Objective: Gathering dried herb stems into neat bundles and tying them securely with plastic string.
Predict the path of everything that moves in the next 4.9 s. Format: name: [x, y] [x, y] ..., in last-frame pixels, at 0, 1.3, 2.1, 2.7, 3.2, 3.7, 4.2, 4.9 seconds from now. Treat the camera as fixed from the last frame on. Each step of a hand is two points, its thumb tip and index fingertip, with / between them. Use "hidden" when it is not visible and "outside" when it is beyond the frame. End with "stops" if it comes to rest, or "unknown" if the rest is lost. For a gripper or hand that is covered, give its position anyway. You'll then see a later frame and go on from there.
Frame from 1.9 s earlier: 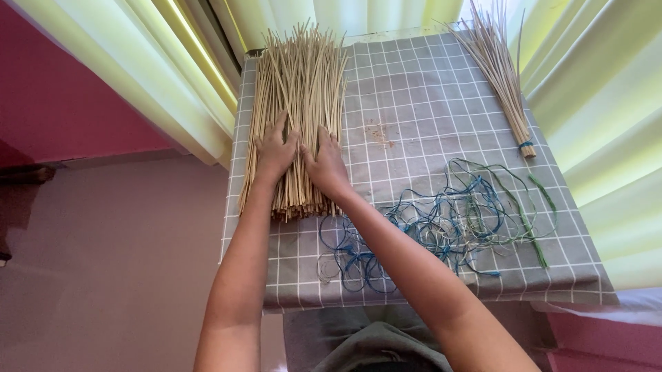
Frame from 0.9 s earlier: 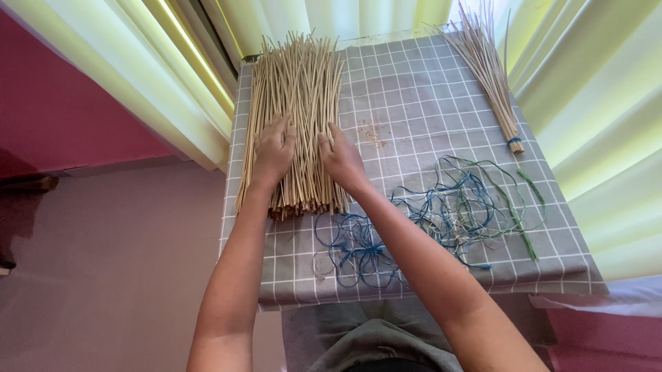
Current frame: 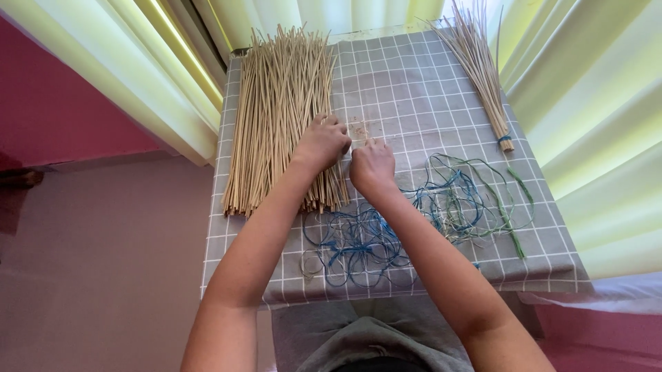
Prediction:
small bundle of dried stems: [484, 81] [483, 70] [497, 70] [309, 124] [281, 137] [274, 139] [285, 141] [307, 135]
blue plastic string tie: [504, 138] hidden hidden hidden [356, 256] [350, 260] [350, 259] hidden
large pile of dried stems: [284, 122] [255, 176] stops
left hand: [341, 149]/[342, 157] [357, 184]/[364, 172] [377, 268]/[386, 263] [377, 186]/[380, 168] [337, 181]/[345, 191] [333, 182]/[336, 187] [337, 186]/[338, 189] [344, 187]/[345, 193]
right hand: [357, 165]/[360, 164] [479, 99]/[490, 100] [505, 115]/[526, 111] [368, 233]/[385, 212] [376, 250]/[369, 240] [362, 261]/[351, 251] [381, 244]/[376, 234] [352, 266]/[346, 262]

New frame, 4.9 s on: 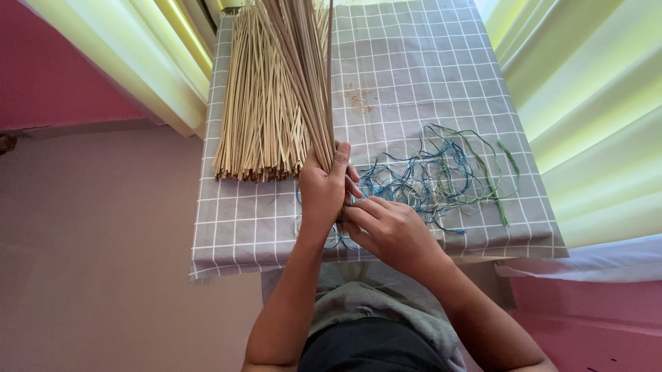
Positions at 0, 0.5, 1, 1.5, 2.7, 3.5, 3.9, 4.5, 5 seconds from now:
small bundle of dried stems: [308, 83] [321, 82] [300, 92] [298, 92] [163, 217] [154, 162] [153, 138] [153, 160] [132, 165]
blue plastic string tie: hidden hidden [339, 215] [336, 218] [345, 175] [341, 174] [330, 171] [323, 169] [300, 169]
left hand: [342, 142]/[342, 150] [355, 145]/[352, 149] [337, 138]/[338, 144] [336, 139]/[337, 145] [290, 173]/[298, 173] [292, 154]/[301, 157] [269, 139]/[276, 145] [252, 145]/[257, 148] [220, 147]/[240, 156]
right hand: [347, 221]/[342, 217] [349, 223]/[354, 217] [359, 217]/[351, 205] [353, 213]/[345, 206] [347, 183]/[350, 173] [369, 171]/[368, 169] [359, 179]/[357, 174] [342, 195]/[342, 196] [457, 146]/[457, 149]

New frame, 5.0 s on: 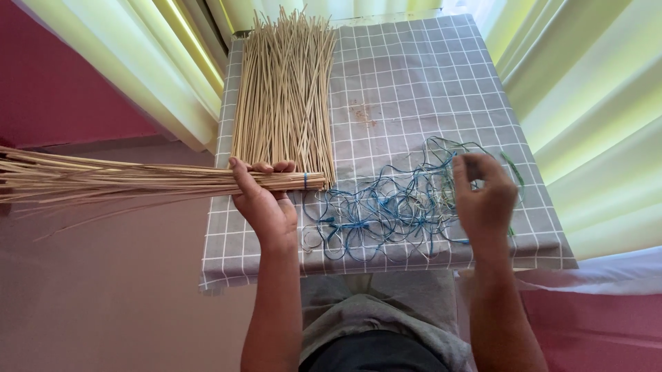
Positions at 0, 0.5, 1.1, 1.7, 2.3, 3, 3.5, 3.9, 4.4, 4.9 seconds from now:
small bundle of dried stems: [150, 179] [156, 147] [229, 98] [375, 71] [298, 64] [291, 89] [287, 90] stops
blue plastic string tie: [306, 181] [304, 187] [307, 201] hidden hidden hidden hidden hidden hidden hidden
left hand: [231, 161]/[250, 170] [236, 149]/[255, 161] [279, 140]/[282, 158] [357, 160]/[340, 167] [303, 101]/[294, 114] [295, 118]/[275, 113] [294, 126]/[268, 108] [298, 101]/[279, 91] [301, 106]/[279, 93] [301, 110]/[275, 94]
right hand: [459, 157]/[459, 161] [480, 145]/[476, 148] [317, 195]/[313, 191] [329, 129]/[324, 127] [313, 88]/[311, 95] [299, 90]/[308, 85] [288, 100]/[304, 91] [300, 110]/[303, 96] [298, 119]/[296, 99] [296, 120]/[297, 101]

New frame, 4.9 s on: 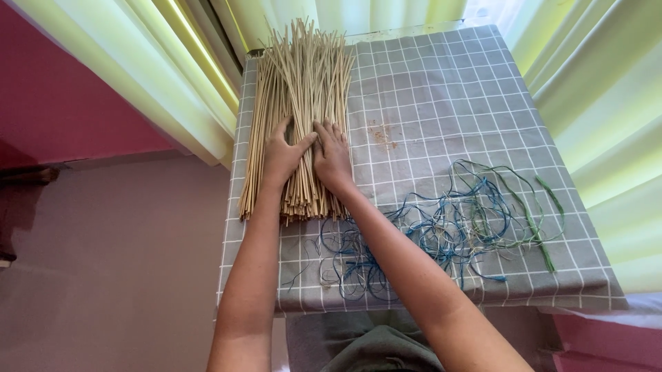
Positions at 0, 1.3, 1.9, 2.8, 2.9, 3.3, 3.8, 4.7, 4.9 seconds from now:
left hand: [318, 135]/[291, 118] [318, 130]/[293, 119] [306, 128]/[299, 110] [305, 116]/[299, 105] [306, 112]/[300, 98] [532, 223]/[507, 211] outside [309, 158]/[307, 157] [310, 150]/[305, 150]
right hand: [312, 143]/[313, 123] [316, 135]/[317, 121] [304, 133]/[321, 120] [317, 127]/[324, 115] [320, 123]/[329, 110] [393, 88]/[412, 60] [492, 94]/[501, 79] [330, 159]/[337, 161] [316, 158]/[325, 159]

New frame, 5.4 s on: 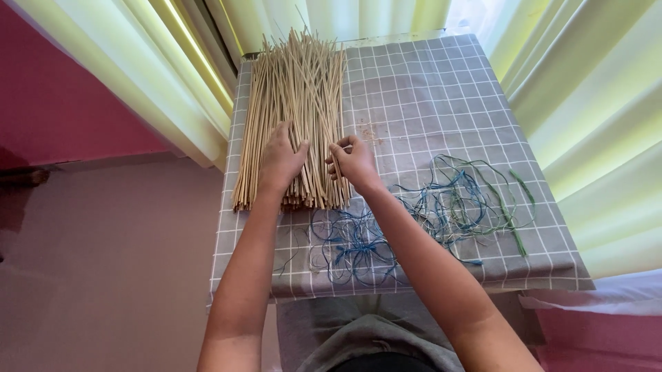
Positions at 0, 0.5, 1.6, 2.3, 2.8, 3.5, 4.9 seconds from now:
left hand: [309, 143]/[291, 123] [313, 142]/[293, 122] [298, 140]/[292, 117] [296, 143]/[289, 119] [300, 140]/[292, 119] [296, 130]/[285, 117] [350, 149]/[353, 153]
right hand: [333, 144]/[337, 147] [319, 154]/[325, 156] [313, 151]/[316, 125] [297, 148]/[312, 128] [299, 155]/[313, 129] [302, 138]/[311, 126] [377, 169]/[377, 172]

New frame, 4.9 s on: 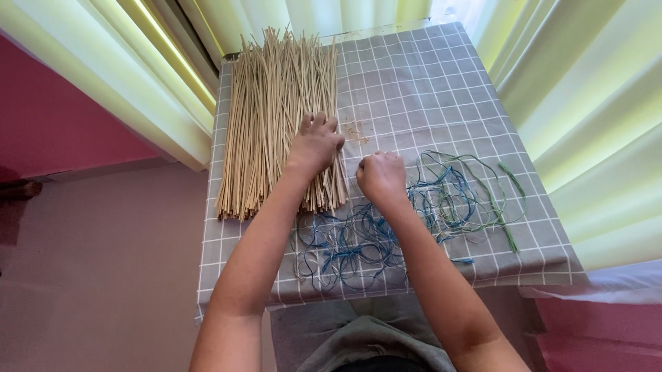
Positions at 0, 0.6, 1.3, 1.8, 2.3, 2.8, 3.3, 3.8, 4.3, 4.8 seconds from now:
left hand: [333, 149]/[336, 153] [333, 152]/[321, 135] [328, 149]/[316, 137] [321, 147]/[316, 138] [301, 143]/[300, 120] [298, 142]/[287, 115] [274, 138]/[261, 117] [273, 136]/[258, 109] [282, 127]/[265, 109] [280, 126]/[273, 128]
right hand: [361, 169]/[362, 171] [360, 171]/[362, 174] [358, 172]/[360, 173] [330, 151]/[331, 152] [316, 148]/[314, 147] [309, 156]/[309, 150] [300, 157]/[304, 147] [301, 157]/[304, 144] [304, 155]/[307, 144] [302, 149]/[309, 141]

